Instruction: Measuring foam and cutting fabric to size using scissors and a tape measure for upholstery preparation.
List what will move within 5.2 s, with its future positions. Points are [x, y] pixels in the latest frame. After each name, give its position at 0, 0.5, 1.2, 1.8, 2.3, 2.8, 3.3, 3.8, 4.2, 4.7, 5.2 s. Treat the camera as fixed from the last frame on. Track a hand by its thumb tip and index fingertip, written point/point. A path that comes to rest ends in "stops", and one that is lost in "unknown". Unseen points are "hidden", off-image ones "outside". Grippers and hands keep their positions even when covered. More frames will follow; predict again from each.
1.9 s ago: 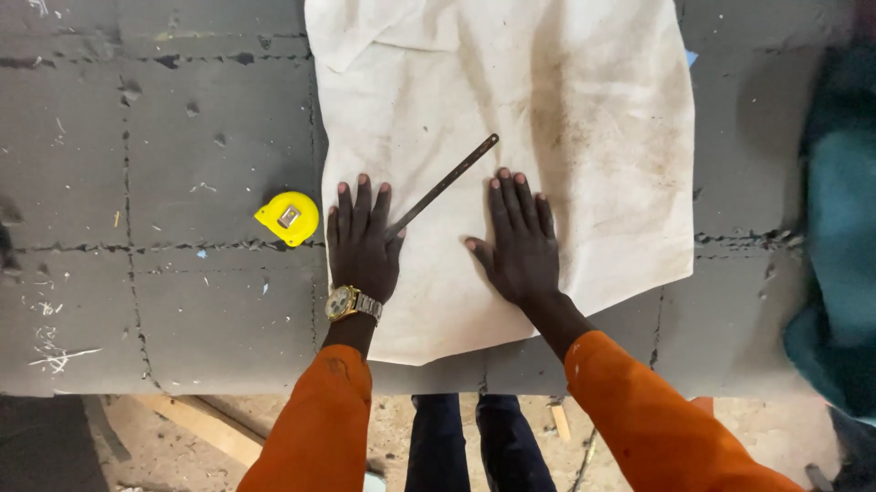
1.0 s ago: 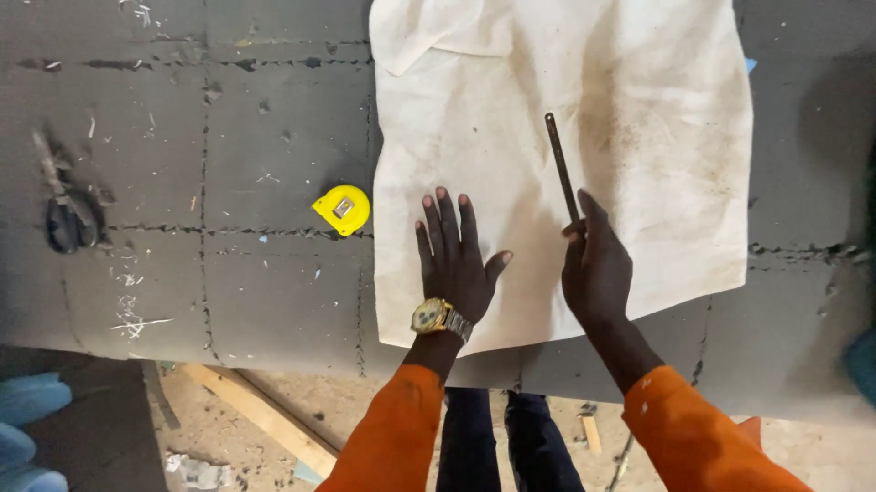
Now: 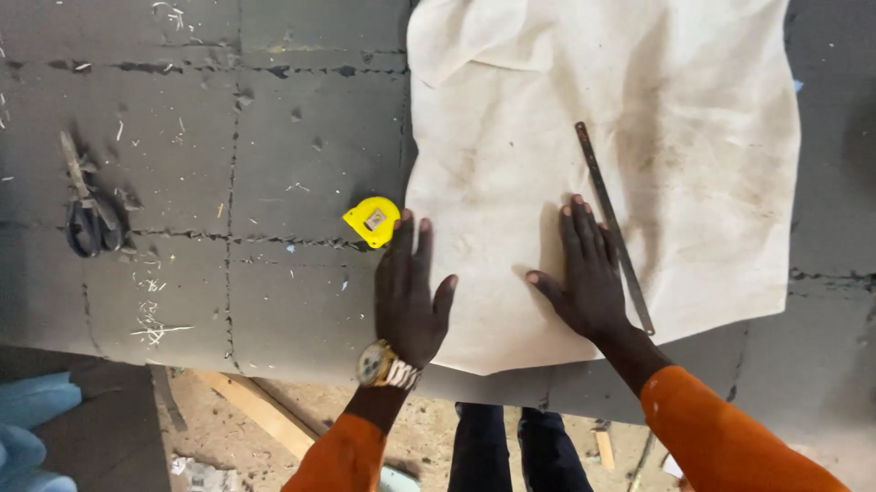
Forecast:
black-handled scissors: [85, 201] [85, 201] [178, 218] [401, 284] [667, 362] [633, 408] [620, 431] [611, 428] [601, 423] [601, 432] [592, 411]
left hand: [455, 272]/[426, 220] [140, 245]/[65, 211] [255, 273]/[255, 274] unknown
right hand: [523, 277]/[565, 210] [554, 277]/[597, 234] [454, 309]/[470, 261] unknown

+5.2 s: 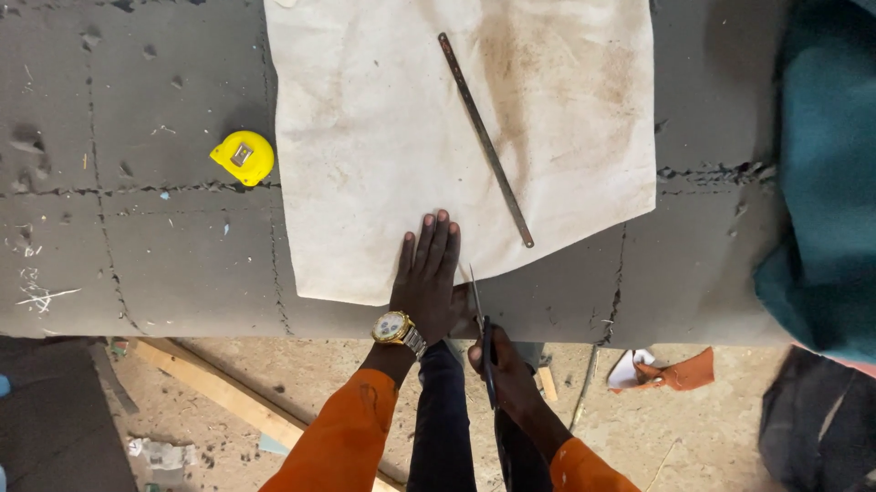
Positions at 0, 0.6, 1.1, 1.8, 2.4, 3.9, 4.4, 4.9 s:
black-handled scissors: [485, 328] [486, 330] [485, 322] [483, 317] [484, 309] [478, 272] [475, 261] [473, 247]
left hand: [460, 283]/[456, 227] [466, 286]/[456, 226] [461, 279]/[457, 226] [459, 276]/[458, 227] [460, 280]/[458, 226] [455, 240]/[451, 176] [457, 243]/[433, 147] [456, 244]/[434, 148]
right hand: [469, 347]/[471, 344] [474, 354]/[482, 356] [469, 339]/[471, 341] [464, 337]/[475, 349] [464, 320]/[474, 340] [463, 274]/[473, 301] [455, 262]/[465, 296] [455, 246]/[463, 281]

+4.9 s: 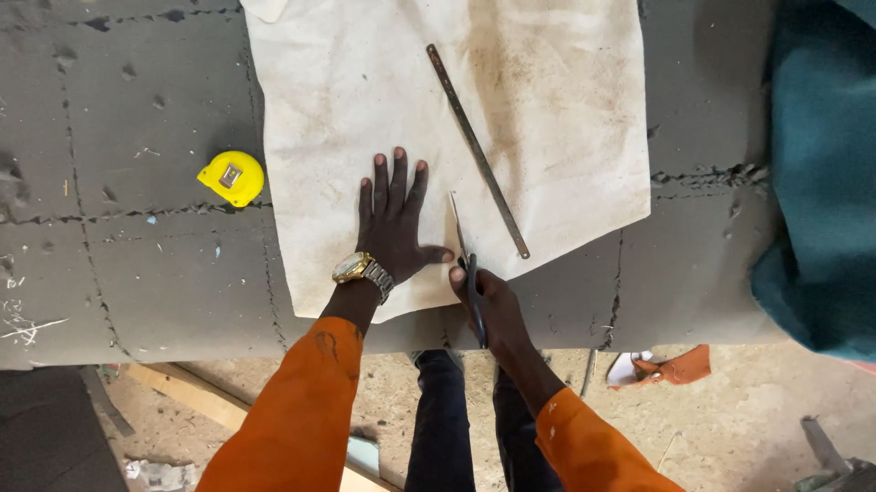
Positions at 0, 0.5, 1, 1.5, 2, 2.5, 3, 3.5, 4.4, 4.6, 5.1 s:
black-handled scissors: [468, 264] [465, 247] [466, 231] [465, 217] [463, 203] [463, 193] [456, 177] [492, 209] [540, 252] [542, 254] [472, 232]
right hand: [450, 264]/[460, 298] [446, 241]/[455, 281] [447, 228]/[453, 265] [443, 218]/[457, 250] [444, 213]/[458, 241] [443, 199]/[457, 231] [438, 184]/[449, 213] [461, 223]/[487, 248] [531, 265]/[553, 276] [531, 276]/[554, 282] [467, 264]/[482, 257]

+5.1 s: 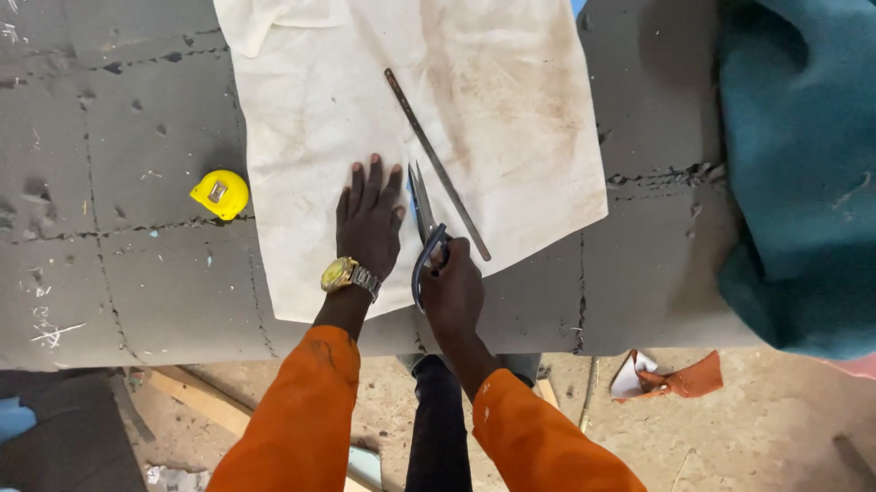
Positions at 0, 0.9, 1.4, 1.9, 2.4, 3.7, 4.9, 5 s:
black-handled scissors: [431, 235] [433, 325] [337, 380] [304, 375] [312, 396] [297, 359] [294, 329] [291, 331]
stained off-white fabric: [416, 115] [416, 115] [416, 115] [406, 134] [399, 142] [400, 150] [402, 137] [401, 133]
left hand: [400, 210]/[399, 167] [308, 269]/[243, 246] [297, 285]/[280, 285] [290, 316]/[287, 313] [292, 327]/[273, 339] [291, 341]/[284, 351] [277, 284]/[277, 283] [283, 288]/[280, 292]
right hand: [427, 266]/[442, 259] [418, 348]/[439, 364] [338, 399]/[334, 406] [289, 389]/[299, 403] [298, 416]/[310, 431] [276, 369]/[289, 393] [280, 337]/[293, 366] [275, 341]/[288, 371]

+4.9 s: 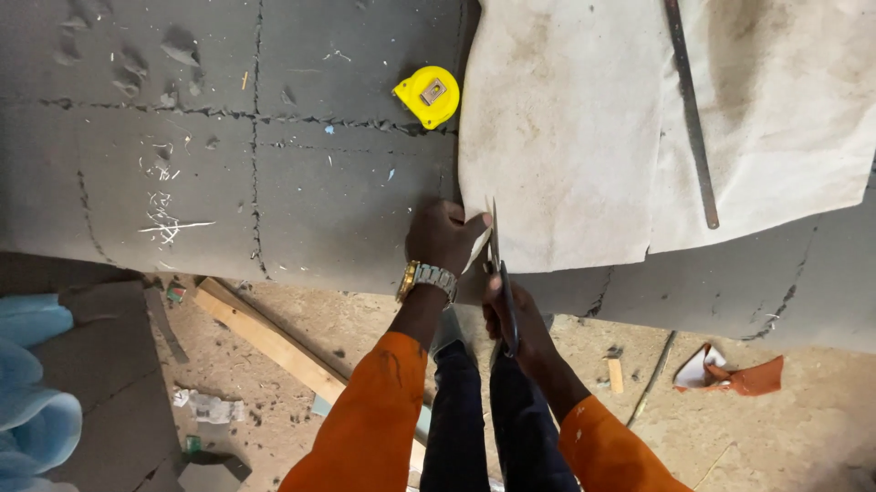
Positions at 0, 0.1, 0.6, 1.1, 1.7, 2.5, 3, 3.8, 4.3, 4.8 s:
black-handled scissors: [497, 269] [497, 270] [495, 269] [498, 267] [499, 243] [501, 215] [502, 197] [499, 163] [499, 150] [502, 149]
stained off-white fabric: [673, 68] [673, 64] [669, 63] [675, 60] [677, 58] [680, 51] [681, 49] [678, 47] [683, 44] [685, 37]
left hand: [491, 214]/[466, 214] [484, 221]/[472, 225] [478, 222]/[467, 225] [477, 226]/[458, 237] [477, 224]/[459, 237] [486, 223]/[467, 229] [478, 225]/[461, 235] [482, 218]/[466, 227] [458, 215]/[459, 205] [436, 209]/[443, 208]
right hand: [488, 275]/[482, 310] [487, 278]/[479, 314] [485, 278]/[485, 302] [478, 277]/[487, 306] [481, 245]/[483, 278] [484, 216]/[491, 256] [485, 209]/[486, 237] [488, 172]/[483, 202] [488, 151]/[487, 195] [488, 146]/[488, 191]

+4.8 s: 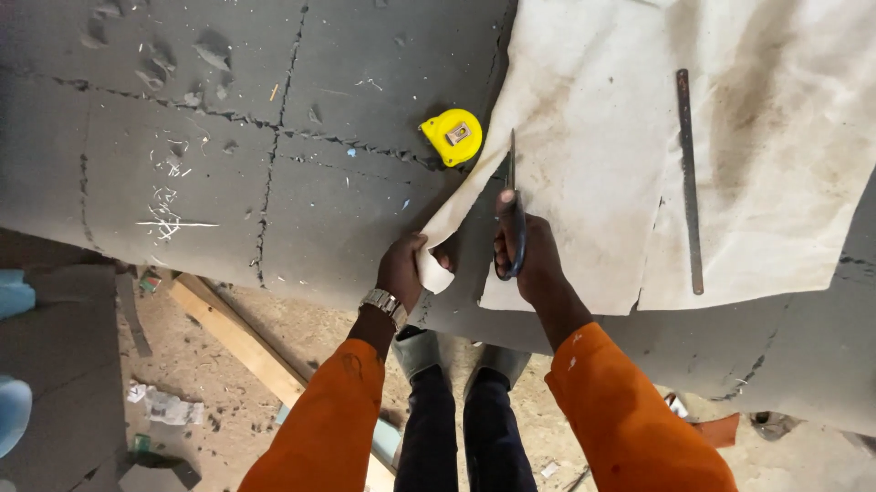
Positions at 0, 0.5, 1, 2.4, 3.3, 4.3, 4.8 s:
black-handled scissors: [513, 198] [680, 303] [653, 232] [702, 262] [696, 274] [657, 293] [728, 222]
stained off-white fabric: [687, 123] [692, 107] [725, 92] [713, 107] [723, 111] [713, 115] [671, 118]
left hand: [441, 244]/[445, 242] [419, 227]/[433, 240] [446, 233]/[437, 202] [492, 274]/[486, 248] [496, 307]/[498, 256] [533, 262]/[491, 230] [518, 174]/[496, 171]
right hand: [501, 194]/[495, 236] [659, 327]/[663, 354] [638, 250]/[643, 273] [665, 291]/[671, 289] [663, 299]/[671, 301] [634, 312]/[652, 318] [732, 247]/[733, 256]

